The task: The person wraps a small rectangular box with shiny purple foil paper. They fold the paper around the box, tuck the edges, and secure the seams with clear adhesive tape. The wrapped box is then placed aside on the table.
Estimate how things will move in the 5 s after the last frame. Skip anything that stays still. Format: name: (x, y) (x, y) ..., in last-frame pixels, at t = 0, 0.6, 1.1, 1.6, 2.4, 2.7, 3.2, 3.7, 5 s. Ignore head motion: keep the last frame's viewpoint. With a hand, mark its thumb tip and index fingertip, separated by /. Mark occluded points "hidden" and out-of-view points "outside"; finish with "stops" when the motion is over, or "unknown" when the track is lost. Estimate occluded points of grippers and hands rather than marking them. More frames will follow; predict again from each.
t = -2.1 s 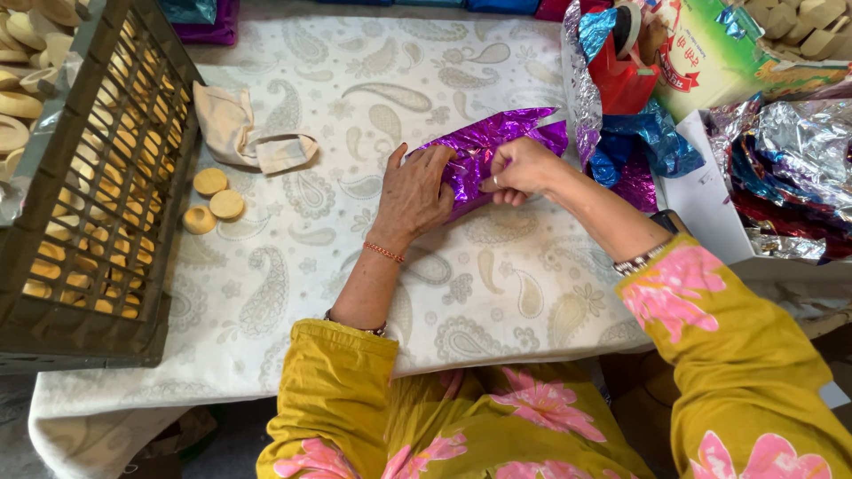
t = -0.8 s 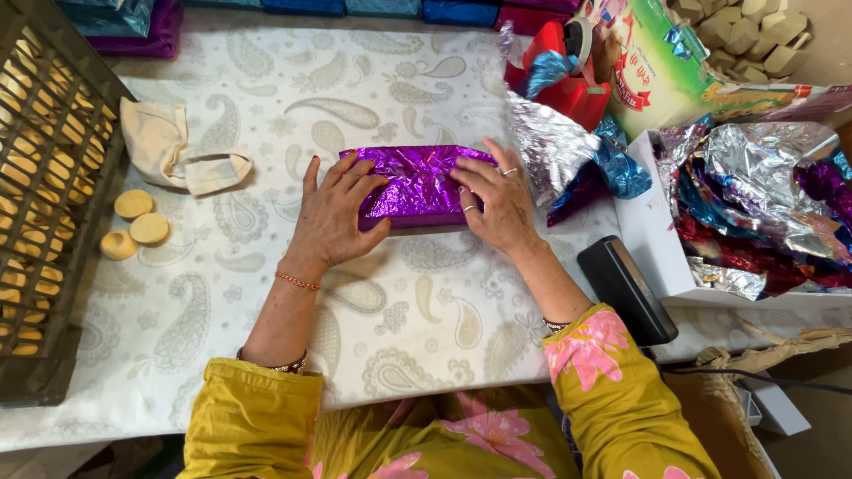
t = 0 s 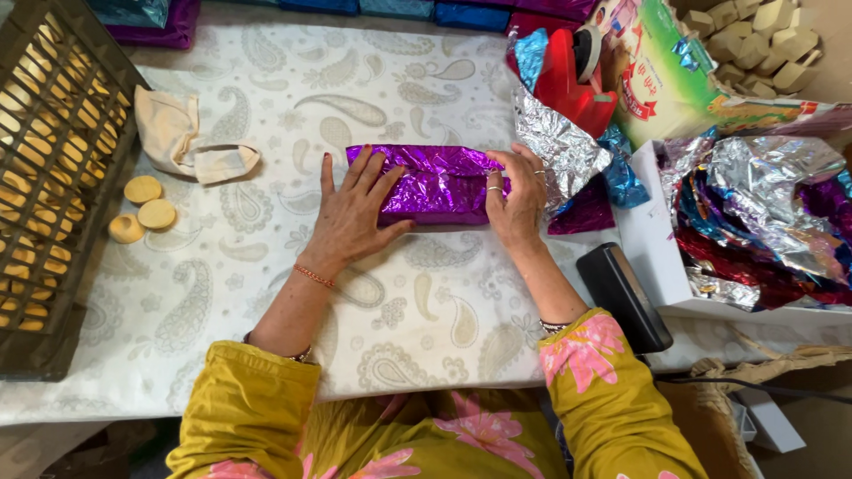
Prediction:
box wrapped in purple foil: (429, 185) (429, 186) (413, 164) (414, 191) stops
left hand: (412, 228)/(399, 166) (444, 228)/(452, 139) (443, 202)/(416, 116) (440, 235)/(439, 157) (439, 229)/(442, 175) (438, 228)/(443, 179) stops
right hand: (495, 173)/(489, 155) (518, 165)/(514, 149) (520, 164)/(524, 143) (464, 186)/(462, 159) (477, 191)/(462, 180) (490, 177)/(478, 168) (617, 80)/(615, 78) (604, 84)/(607, 86) (601, 96)/(604, 89)

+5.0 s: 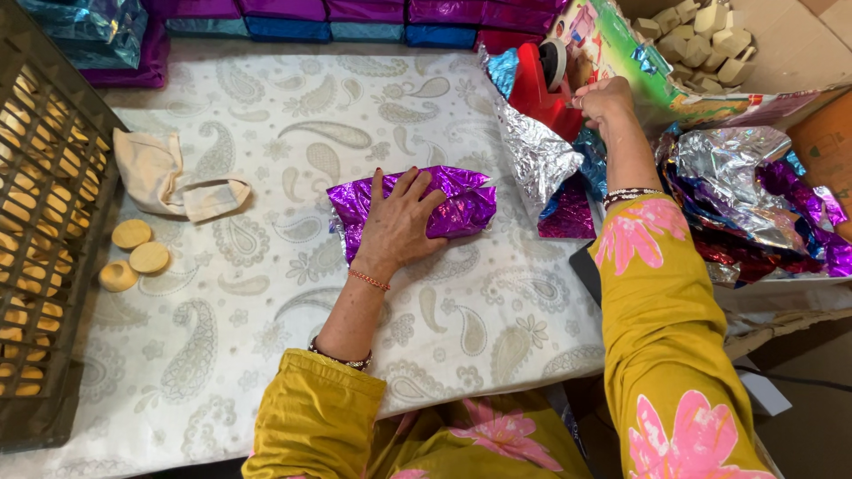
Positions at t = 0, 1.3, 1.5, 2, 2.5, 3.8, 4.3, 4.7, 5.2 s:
strip of clear adhesive tape: (567, 93) (569, 97) (569, 97) (571, 97) (584, 96) (460, 200) (459, 201) hidden hidden
left hand: (441, 243)/(441, 198) (441, 242)/(440, 197) (442, 242)/(441, 197) (441, 242)/(440, 198) (442, 242)/(441, 196) (444, 244)/(444, 197) (445, 244)/(445, 197) (451, 254)/(442, 166) (433, 250)/(425, 161)
right hand: (577, 102)/(579, 96) (578, 109)/(575, 114) (576, 110)/(575, 113) (575, 109)/(574, 116) (592, 87)/(590, 92) (461, 192)/(460, 200) (458, 196)/(463, 202) (503, 164)/(499, 163) (494, 173)/(496, 166)

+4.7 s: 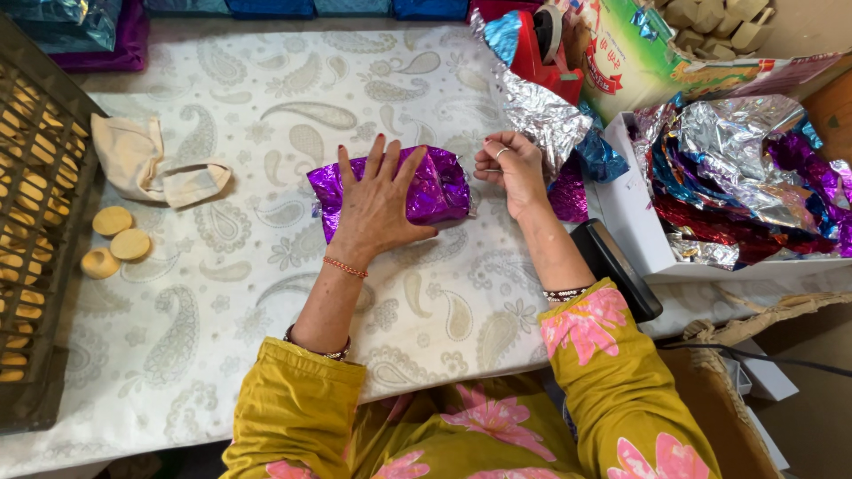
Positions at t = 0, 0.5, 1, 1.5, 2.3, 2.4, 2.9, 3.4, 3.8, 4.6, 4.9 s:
box wrapped in purple foil: (393, 189) (394, 188) (395, 139) (403, 138) (427, 135) (439, 128) (446, 159) (444, 150) (446, 159) (446, 174) (447, 171)
left hand: (433, 238)/(420, 147) (414, 234)/(403, 142) (424, 168)/(328, 115) (396, 143)/(336, 115) (399, 158)/(382, 120) (410, 165)/(388, 114) (416, 180)/(395, 130) (423, 178)/(383, 127) (398, 155)/(388, 130) (409, 144)/(391, 153) (400, 180)/(420, 149)
right hand: (488, 144)/(485, 143) (477, 154)/(480, 147) (456, 163)/(454, 155) (429, 173)/(424, 151) (452, 167)/(451, 141) (457, 167)/(459, 139) (467, 171)/(467, 139) (466, 176)/(486, 132) (463, 179)/(486, 125) (461, 190)/(479, 142) (462, 189)/(482, 140)

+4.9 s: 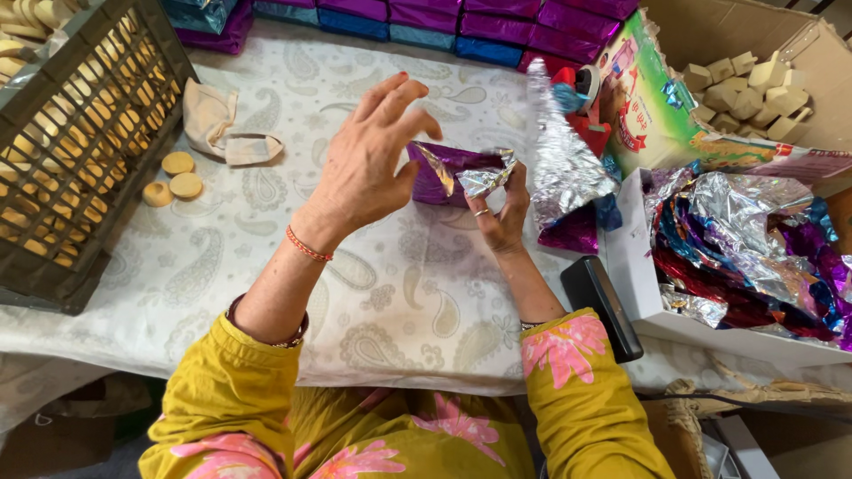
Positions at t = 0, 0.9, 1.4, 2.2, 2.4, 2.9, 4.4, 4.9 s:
left hand: (409, 159)/(427, 133) (505, 168)/(488, 170) (474, 133)/(497, 101) (498, 133)/(513, 134) (488, 152)/(516, 154) (492, 177)/(490, 175) (437, 179)/(419, 138) (438, 183)/(416, 152)
right hand: (469, 192)/(496, 154) (467, 194)/(496, 157) (466, 192)/(497, 157) (468, 192)/(496, 155) (469, 192)/(497, 157) (468, 191)/(491, 165) (480, 188)/(512, 150) (479, 191)/(514, 159)

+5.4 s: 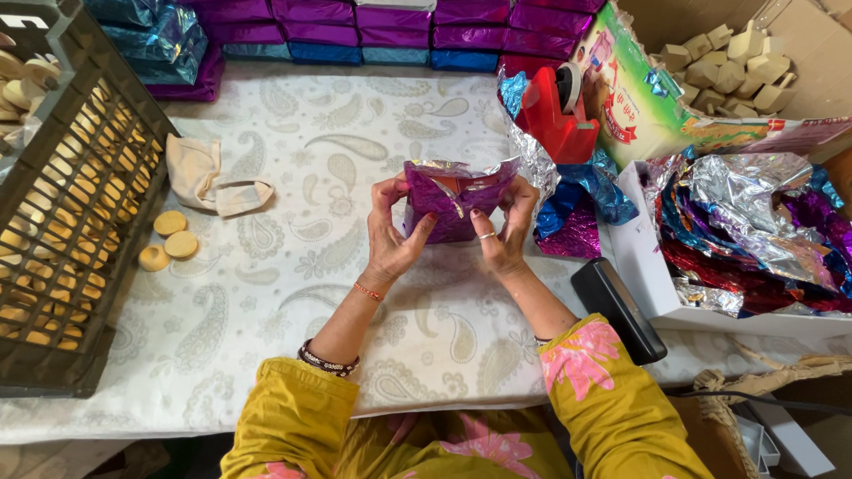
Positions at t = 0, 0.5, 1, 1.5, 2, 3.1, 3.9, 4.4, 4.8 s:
left hand: (435, 213)/(406, 186) (431, 216)/(403, 183) (406, 174)/(414, 147) (457, 159)/(463, 158) (379, 112)/(378, 99) (419, 211)/(401, 194) (402, 168)/(394, 141) (427, 167)/(417, 162) (400, 155)/(410, 152)
right hand: (477, 214)/(505, 182) (473, 215)/(507, 172) (464, 214)/(486, 171) (466, 216)/(482, 179) (464, 215)/(483, 174) (468, 215)/(494, 183) (461, 218)/(478, 180) stops

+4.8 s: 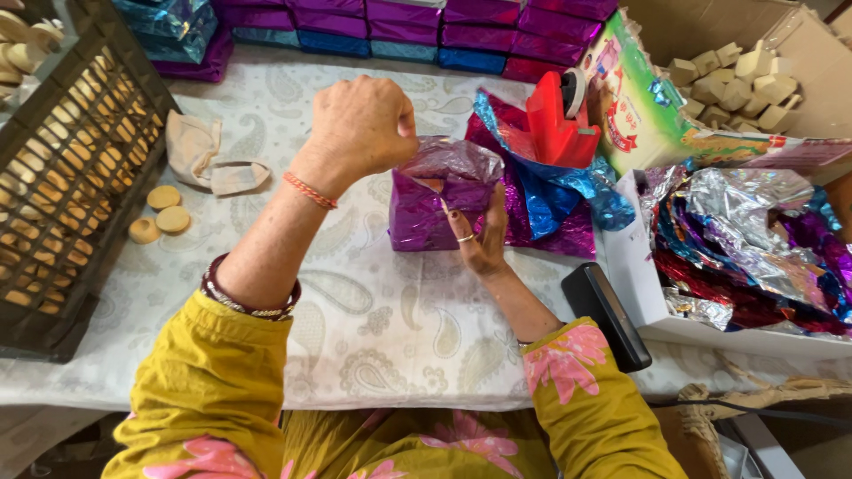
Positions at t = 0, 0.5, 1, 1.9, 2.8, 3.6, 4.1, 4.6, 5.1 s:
left hand: (394, 139)/(404, 136) (388, 114)/(389, 91) (428, 208)/(389, 164) (421, 210)/(402, 185) (480, 219)/(458, 178) (495, 191)/(471, 199) (395, 177)/(376, 137) (419, 212)/(387, 176) (413, 214)/(403, 191)
right hand: (453, 210)/(475, 175) (450, 209)/(471, 178) (459, 208)/(496, 172) (466, 208)/(487, 178) (445, 222)/(474, 173) (438, 221)/(466, 180) (445, 212)/(473, 172) (465, 211)/(492, 167) (476, 207)/(485, 186)

